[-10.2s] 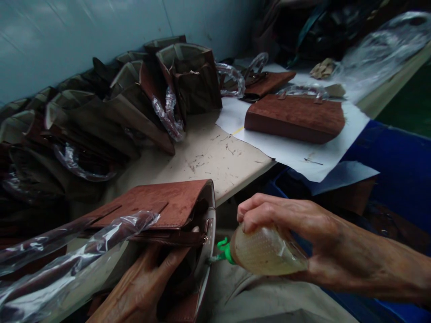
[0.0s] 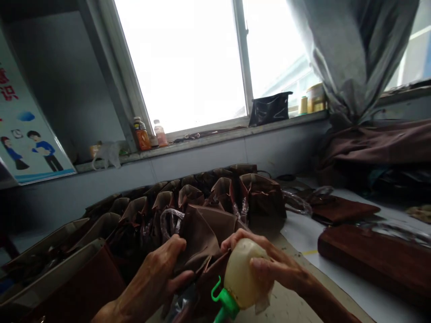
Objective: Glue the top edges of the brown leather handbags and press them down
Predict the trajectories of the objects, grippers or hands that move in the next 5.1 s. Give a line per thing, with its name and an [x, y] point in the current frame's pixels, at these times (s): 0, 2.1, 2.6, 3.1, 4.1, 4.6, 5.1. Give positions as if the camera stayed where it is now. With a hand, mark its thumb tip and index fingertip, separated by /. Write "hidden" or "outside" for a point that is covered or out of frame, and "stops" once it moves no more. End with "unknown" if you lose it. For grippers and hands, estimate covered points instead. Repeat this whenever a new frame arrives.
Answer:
brown leather handbag with plastic-wrapped handles: [205, 260] [220, 258] [227, 263] [228, 260] [223, 259] [219, 301] [217, 316]
glue squeeze bottle with green nozzle: [244, 276] [247, 300] [252, 301] [250, 293] [270, 303] outside [324, 295]
left hand: [181, 264]/[188, 253] [209, 237]/[203, 222] unknown
right hand: [250, 267]/[229, 251] [258, 310]/[232, 267] [260, 304]/[238, 264] [258, 303]/[238, 256] [283, 300]/[238, 279] outside/[272, 313] [318, 289]/[318, 272]

